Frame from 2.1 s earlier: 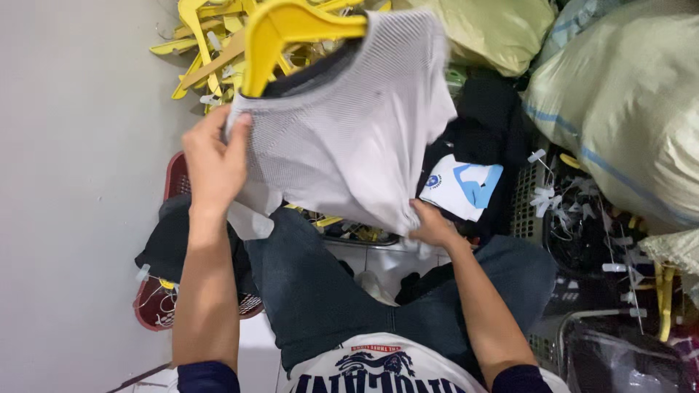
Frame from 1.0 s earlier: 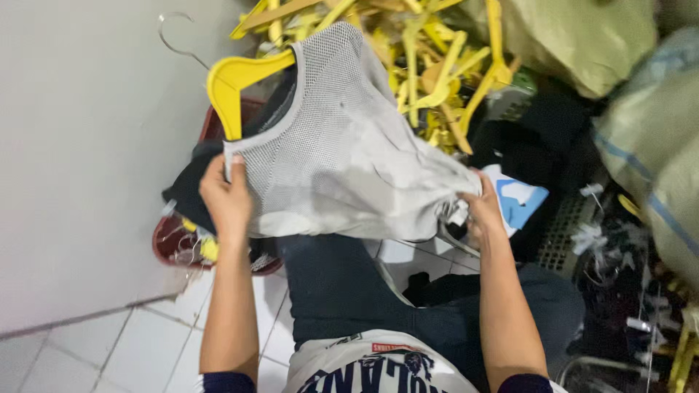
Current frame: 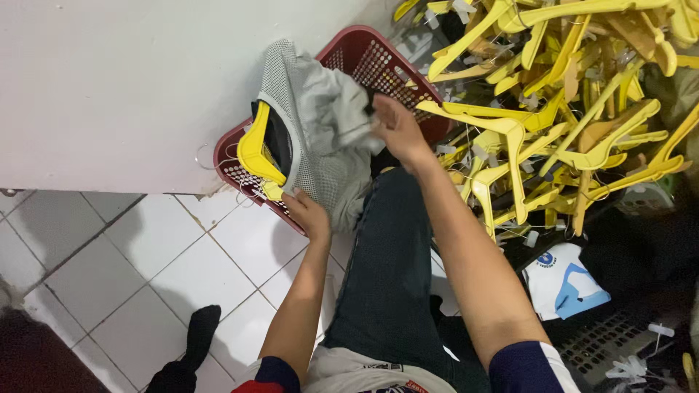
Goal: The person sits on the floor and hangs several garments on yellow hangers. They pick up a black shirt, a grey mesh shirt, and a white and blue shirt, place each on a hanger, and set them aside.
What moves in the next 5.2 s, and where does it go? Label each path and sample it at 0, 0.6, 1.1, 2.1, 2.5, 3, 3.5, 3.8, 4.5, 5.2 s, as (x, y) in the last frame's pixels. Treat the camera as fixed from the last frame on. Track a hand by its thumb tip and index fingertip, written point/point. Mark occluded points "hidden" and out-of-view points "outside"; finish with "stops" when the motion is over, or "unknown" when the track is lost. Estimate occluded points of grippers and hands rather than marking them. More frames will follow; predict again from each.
yellow hanger: (251, 151) (264, 148) (255, 151) hidden hidden hidden (280, 157) stops
white and blue polo shirt: (562, 284) (562, 284) (562, 284) (562, 284) (580, 286) (596, 294) (570, 302) (513, 257) (522, 268) (560, 279)
left hand: (297, 189)/(296, 192) (301, 183)/(301, 184) (289, 184)/(273, 186) (541, 319)/(553, 313) (563, 301)/(575, 293) (569, 290)/(556, 271) (551, 280)/(554, 275) (482, 225)/(490, 226) (487, 249)/(509, 216) (541, 258)/(560, 233)
right hand: (371, 122)/(373, 91) (351, 170)/(350, 153) (407, 186)/(406, 169) (547, 297)/(554, 297) (569, 297)/(591, 333) (590, 315)/(601, 315) (619, 348)/(625, 332) (563, 292)/(568, 285) (571, 311)/(568, 308) (626, 319)/(629, 332)

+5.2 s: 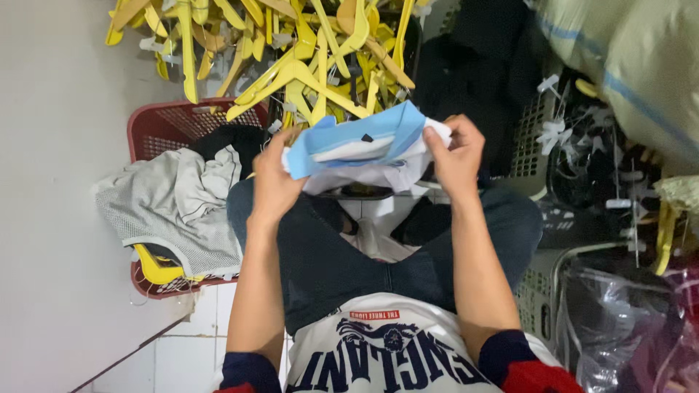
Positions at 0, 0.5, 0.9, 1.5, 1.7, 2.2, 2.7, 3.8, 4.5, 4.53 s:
white and blue polo shirt: (366, 153) (359, 159) (351, 163) (348, 138) (346, 127) (345, 131) (355, 144) (354, 137) stops
pale yellow hanger: (357, 33) (357, 33) (357, 33) (357, 33) (357, 33) outside (454, 64) (437, 161) (374, 145) (373, 142)
left hand: (313, 163)/(297, 136) (327, 177)/(316, 170) (314, 164)/(310, 154) (308, 130)/(304, 120) (311, 123)/(308, 114) (307, 125)/(310, 117) (332, 137)/(324, 130) (306, 125)/(301, 124) (350, 141)/(352, 126) (349, 145)/(351, 127)
right hand: (428, 130)/(438, 137) (391, 138)/(395, 136) (372, 131)/(371, 130) (350, 74)/(356, 65) (335, 62)/(349, 36) (361, 52)/(370, 53) (412, 133)/(407, 135) (476, 202)/(481, 208) (424, 181)/(430, 185) (423, 180)/(429, 184)

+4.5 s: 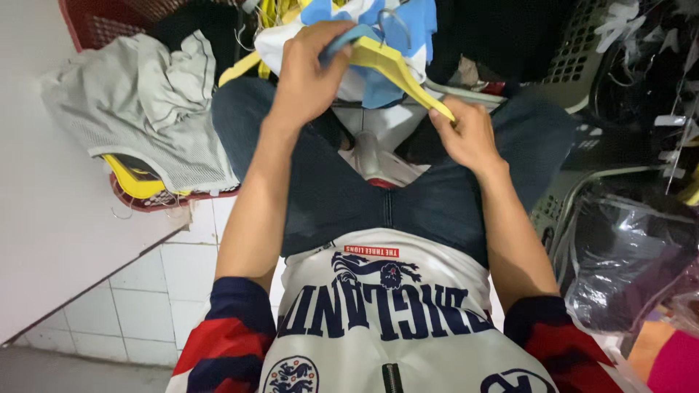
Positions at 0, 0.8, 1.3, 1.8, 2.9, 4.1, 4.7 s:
white and blue polo shirt: (355, 46) (364, 74) (348, 80) (344, 83) (371, 83) (387, 70) (401, 64)
pale yellow hanger: (379, 57) outside (352, 14) outside (320, 93) (328, 86) (376, 87)
left hand: (345, 57)/(351, 30) (334, 56)/(321, 47) (312, 76)/(303, 61) (288, 78)/(280, 44) (314, 102)/(313, 94) (320, 94)/(320, 89) (362, 97)/(367, 84)
right hand: (435, 112)/(442, 118) (418, 113)/(453, 92) (408, 56)/(409, 45) (406, 82)/(407, 67) (448, 91)/(453, 80) (510, 51)/(515, 53) (492, 44)/(499, 48)

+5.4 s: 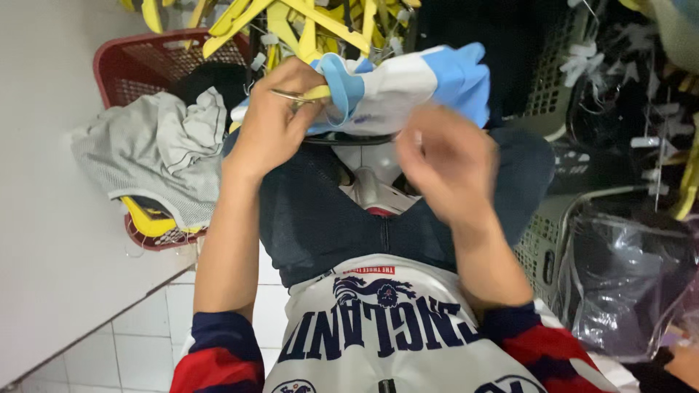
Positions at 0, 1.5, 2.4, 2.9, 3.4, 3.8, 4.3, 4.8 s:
white and blue polo shirt: (388, 90) (347, 111) (358, 97) (350, 88) (355, 100) (351, 102) (300, 99) (285, 72)
pale yellow hanger: (315, 94) (322, 90) (419, 31) (424, 14) (358, 61) (331, 40) (142, 8) outside
left hand: (317, 105)/(325, 92) (292, 100)/(293, 70) (232, 47)/(232, 18) (237, 87)/(220, 71) (317, 100)/(300, 72) (285, 105)/(266, 92) (152, 99)/(138, 108) (85, 167)/(92, 170)
right hand: (403, 152)/(407, 137) (345, 101)/(362, 83) (423, 54)/(434, 45) (426, 40)/(442, 31) (380, 75)/(394, 62) (412, 68)/(431, 45) (400, 79)/(458, 2) (359, 96)/(380, 95)

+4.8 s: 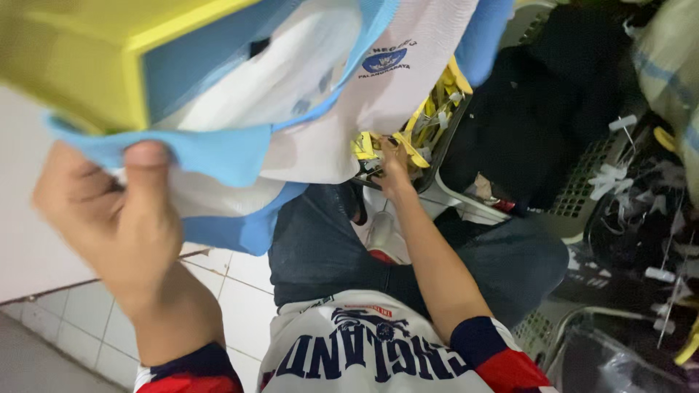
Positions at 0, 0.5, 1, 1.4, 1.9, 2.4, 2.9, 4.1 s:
white and blue polo shirt: (317, 120) (277, 170) (273, 143) (211, 137) (219, 144) (187, 107) (225, 145) (205, 126)
pale yellow hanger: (98, 55) outside (92, 175) (105, 210) (139, 189) (21, 99) (168, 194) hidden
left hand: (140, 161)/(142, 162) (54, 259)/(71, 258) (134, 200)/(145, 197) (156, 212)/(167, 206) (181, 196)/(190, 196) (102, 110)/(127, 109) (196, 193)/(201, 194) (412, 186)/(417, 180)
right hand: (383, 141)/(403, 144) (384, 139)/(364, 131) (340, 57)/(328, 58) (231, 77)/(230, 68) (332, 140)/(337, 123) (397, 192)/(396, 186) (397, 193)/(396, 186) (458, 161)/(466, 153)

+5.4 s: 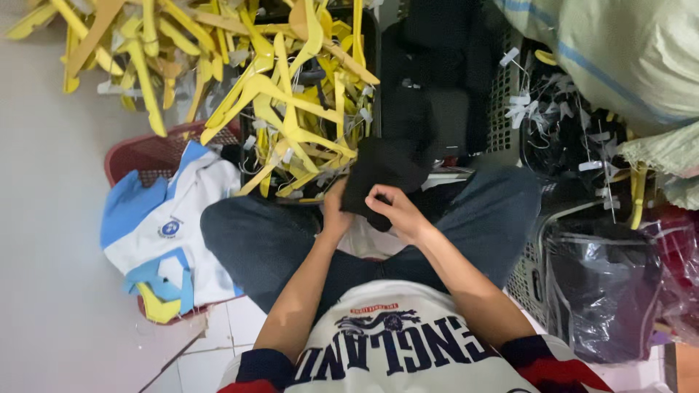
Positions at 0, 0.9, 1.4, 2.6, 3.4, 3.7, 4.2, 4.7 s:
black shirt: (384, 177) (345, 144) (322, 128) (342, 151) (326, 164) (330, 165) (359, 168) (350, 169)
left hand: (355, 196)/(353, 175) (256, 201)/(235, 164) (234, 159)/(212, 134) (232, 191)/(195, 197) (221, 183)/(208, 165) (234, 177)/(237, 172) (289, 187)/(288, 193) (280, 181)/(279, 184)
right hand: (366, 205)/(372, 206) (421, 98)/(420, 77) (384, 52)/(394, 45) (440, 109)/(484, 84) (394, 100)/(396, 92) (400, 115)/(398, 108) (404, 149)/(414, 140) (394, 132)/(395, 130)

